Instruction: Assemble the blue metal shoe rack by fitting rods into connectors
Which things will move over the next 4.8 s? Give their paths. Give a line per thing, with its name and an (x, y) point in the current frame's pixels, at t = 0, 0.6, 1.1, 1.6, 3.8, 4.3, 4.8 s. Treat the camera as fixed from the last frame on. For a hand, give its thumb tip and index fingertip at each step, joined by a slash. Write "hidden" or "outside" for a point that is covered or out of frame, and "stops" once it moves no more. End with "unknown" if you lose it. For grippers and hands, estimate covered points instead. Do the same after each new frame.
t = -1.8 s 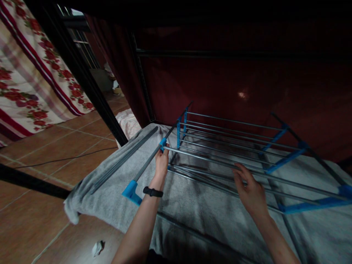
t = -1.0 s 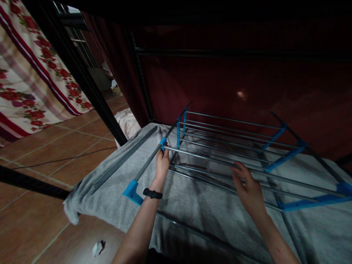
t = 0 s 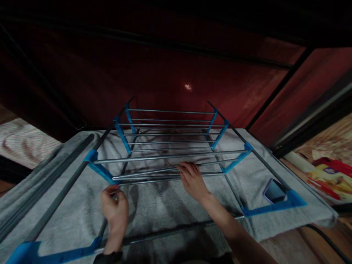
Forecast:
left hand: (122, 189)/(119, 186) (171, 177)/(177, 172) (172, 174)/(176, 169) (172, 175)/(177, 169) (178, 180)/(182, 175) stops
right hand: (184, 175)/(177, 169) (225, 179)/(227, 172) (226, 169)/(228, 167) (228, 167)/(228, 168) (222, 174)/(225, 174) unknown

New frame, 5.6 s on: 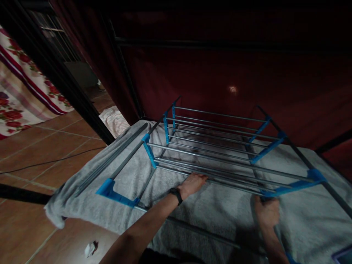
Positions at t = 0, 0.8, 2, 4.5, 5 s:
silver metal rod: (223, 160) (223, 160) (223, 160) (199, 146) (201, 165)
left hand: (205, 184)/(210, 181) (154, 163)/(147, 156) (153, 154)/(155, 152) (158, 175)/(152, 166) (161, 176)/(157, 167)
right hand: (258, 196)/(267, 195) (203, 171)/(198, 165) (201, 168)/(198, 162) (216, 150)/(211, 147) (211, 165)/(208, 160)

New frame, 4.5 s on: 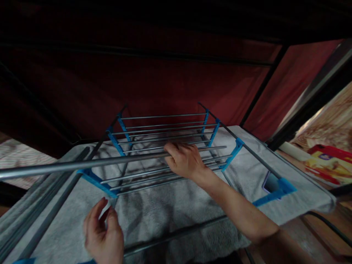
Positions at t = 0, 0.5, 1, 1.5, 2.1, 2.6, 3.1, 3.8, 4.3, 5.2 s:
silver metal rod: (149, 156) (157, 173) (159, 173) (159, 174) (160, 170) (175, 161) (177, 159) (177, 158) (177, 159) (178, 161)
silver metal rod: (165, 169) (165, 169) (165, 169) (165, 169) (165, 169) (165, 169) (165, 169) (165, 169) (165, 169) (176, 177)
left hand: (114, 208)/(104, 201) (119, 207)/(112, 199) unknown
right hand: (169, 153)/(166, 150) (170, 168)/(167, 165) (172, 170)/(170, 167) (173, 170)/(169, 168) (173, 166)/(169, 164) (166, 165)/(171, 163) (168, 165)/(172, 164) (168, 165)/(172, 165) (168, 165)/(171, 165) (168, 183)/(161, 177)

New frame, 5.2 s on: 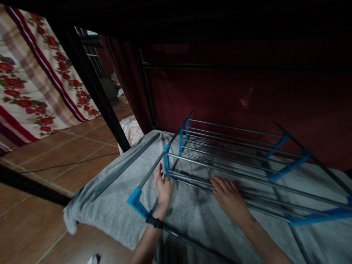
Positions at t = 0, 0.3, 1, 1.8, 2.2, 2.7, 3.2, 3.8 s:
silver metal rod: (237, 192) (236, 191) (237, 186) (233, 186) stops
left hand: (166, 175)/(162, 164) (170, 176)/(166, 164) (170, 165)/(169, 157) (167, 164)/(168, 160) (169, 166)/(168, 159) stops
right hand: (216, 191)/(211, 182) (219, 188)/(210, 182) (222, 186)/(210, 178) (224, 187)/(211, 178) (223, 186)/(214, 183) (223, 185)/(212, 179) (222, 184)/(211, 178) (218, 181)/(210, 177)

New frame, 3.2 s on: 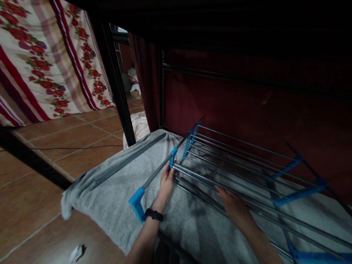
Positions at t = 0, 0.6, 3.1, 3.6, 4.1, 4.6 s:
silver metal rod: (243, 195) (243, 195) (210, 173) (246, 220) (241, 217) (245, 191)
left hand: (174, 169)/(174, 161) (174, 169)/(174, 161) (196, 244)/(205, 237) (203, 224)/(213, 205) (217, 219)/(227, 206) (224, 189)/(231, 180)
right hand: (224, 197)/(213, 189) (221, 194)/(212, 187) (265, 193)/(257, 189) (259, 219)/(253, 216) (276, 228)/(268, 222) (276, 214)/(266, 201)

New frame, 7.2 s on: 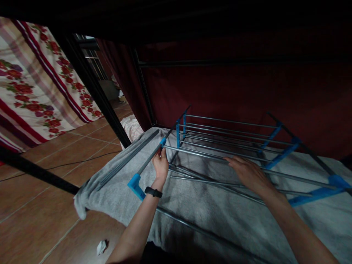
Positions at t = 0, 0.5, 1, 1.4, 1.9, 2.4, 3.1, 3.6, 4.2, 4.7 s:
silver metal rod: (231, 186) (231, 186) (235, 183) (231, 182) (230, 178) (231, 172) (227, 170) (225, 169) (226, 170) (223, 165)
left hand: (165, 149)/(165, 146) (164, 149)/(165, 147) (163, 165)/(159, 158) (183, 180)/(188, 175) (179, 174)/(185, 170) (165, 163)/(160, 156) (164, 156)/(166, 152) (167, 158)/(166, 152) (168, 157)/(167, 153) (168, 163)/(161, 158)
right hand: (233, 165)/(222, 158) (232, 164)/(222, 159) (239, 191)/(229, 179) (232, 193)/(222, 182) (231, 184)/(222, 177) (233, 179)/(223, 171) (235, 180)/(223, 171) (234, 180)/(224, 171) (232, 178)/(224, 172) (236, 184)/(230, 173)

